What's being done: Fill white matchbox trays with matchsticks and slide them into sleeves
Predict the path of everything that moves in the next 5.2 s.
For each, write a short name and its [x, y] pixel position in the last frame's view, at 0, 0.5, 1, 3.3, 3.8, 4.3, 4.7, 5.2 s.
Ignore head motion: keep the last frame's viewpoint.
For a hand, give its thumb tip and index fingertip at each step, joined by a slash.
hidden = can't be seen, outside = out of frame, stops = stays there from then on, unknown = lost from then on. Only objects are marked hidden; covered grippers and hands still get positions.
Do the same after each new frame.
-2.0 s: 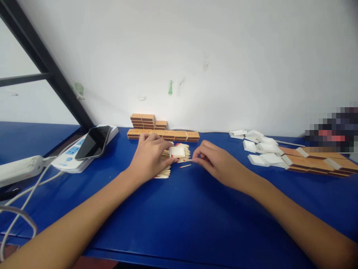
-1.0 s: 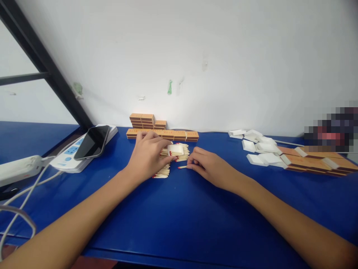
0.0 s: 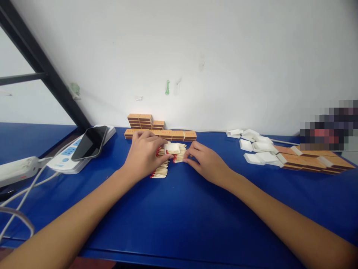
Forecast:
white matchbox tray: [172, 149] [172, 148] [181, 160] [168, 143] [163, 138] [163, 139] [166, 142] [167, 144]
left hand: [172, 155]/[167, 145] [171, 154]/[167, 145] [181, 168]/[177, 156] [169, 147]/[163, 140] [162, 144]/[158, 137] [161, 144]/[158, 137] [165, 148]/[161, 142] [166, 150]/[162, 143]
right hand: [187, 159]/[186, 160] [188, 164]/[188, 167] [188, 158]/[188, 160] unknown

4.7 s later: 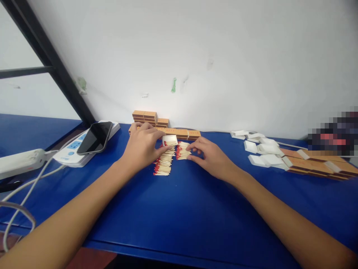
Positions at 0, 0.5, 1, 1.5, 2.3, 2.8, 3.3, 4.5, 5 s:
white matchbox tray: [169, 140] [170, 142] [179, 151] [177, 148] [174, 146] [175, 146] [175, 146] [181, 153] [177, 149]
red-tipped matchstick: hidden hidden hidden hidden hidden [187, 164] [189, 169] [187, 151] hidden
left hand: [169, 146]/[165, 140] [169, 148]/[166, 141] [178, 158]/[175, 146] [177, 156]/[172, 145] [174, 153]/[170, 144] [175, 152]/[170, 143] [174, 152]/[170, 143] [180, 160]/[177, 148] [176, 156]/[172, 145]
right hand: [190, 155]/[187, 152] [190, 154]/[191, 155] [194, 151]/[193, 152] [194, 153]/[191, 154] [191, 156]/[190, 154] [193, 156]/[192, 159] [196, 164]/[193, 163] [196, 151]/[192, 153] [193, 161]/[192, 165]

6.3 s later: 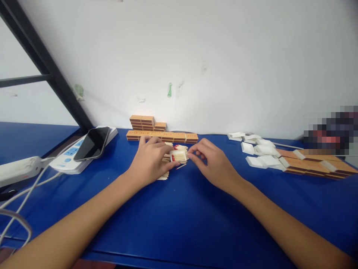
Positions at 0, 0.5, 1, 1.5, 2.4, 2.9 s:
white matchbox tray: [178, 156] [175, 152] [175, 151] [175, 152] [178, 156] [185, 166]
left hand: [177, 163]/[174, 151] [174, 158]/[169, 149] [174, 157]/[170, 147] [174, 158]/[170, 148] [178, 163]/[174, 152] [187, 175]/[181, 163]
right hand: [190, 154]/[188, 156] [188, 165]/[186, 168] [187, 166]/[186, 167] [187, 166]/[187, 167] [191, 166]/[191, 170] [190, 161]/[189, 163]

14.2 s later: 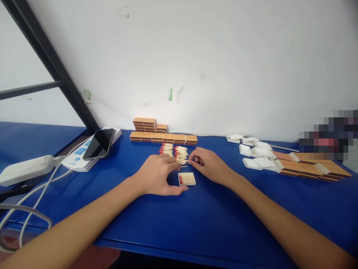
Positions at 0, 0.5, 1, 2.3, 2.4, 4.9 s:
white matchbox tray: [187, 179] [189, 182] [190, 190] [186, 178] [187, 180] [182, 185]
red-tipped matchstick: [185, 160] [192, 164] hidden hidden hidden hidden
left hand: [187, 189]/[177, 174] [184, 191]/[182, 180] [183, 200]/[181, 184] [181, 187]/[178, 177] [181, 189]/[179, 179] [180, 192]/[178, 182]
right hand: [191, 161]/[191, 163] [199, 163]/[200, 167] [191, 170]/[191, 173] [195, 173]/[195, 177] [192, 170]/[193, 174] [192, 177]/[192, 182]

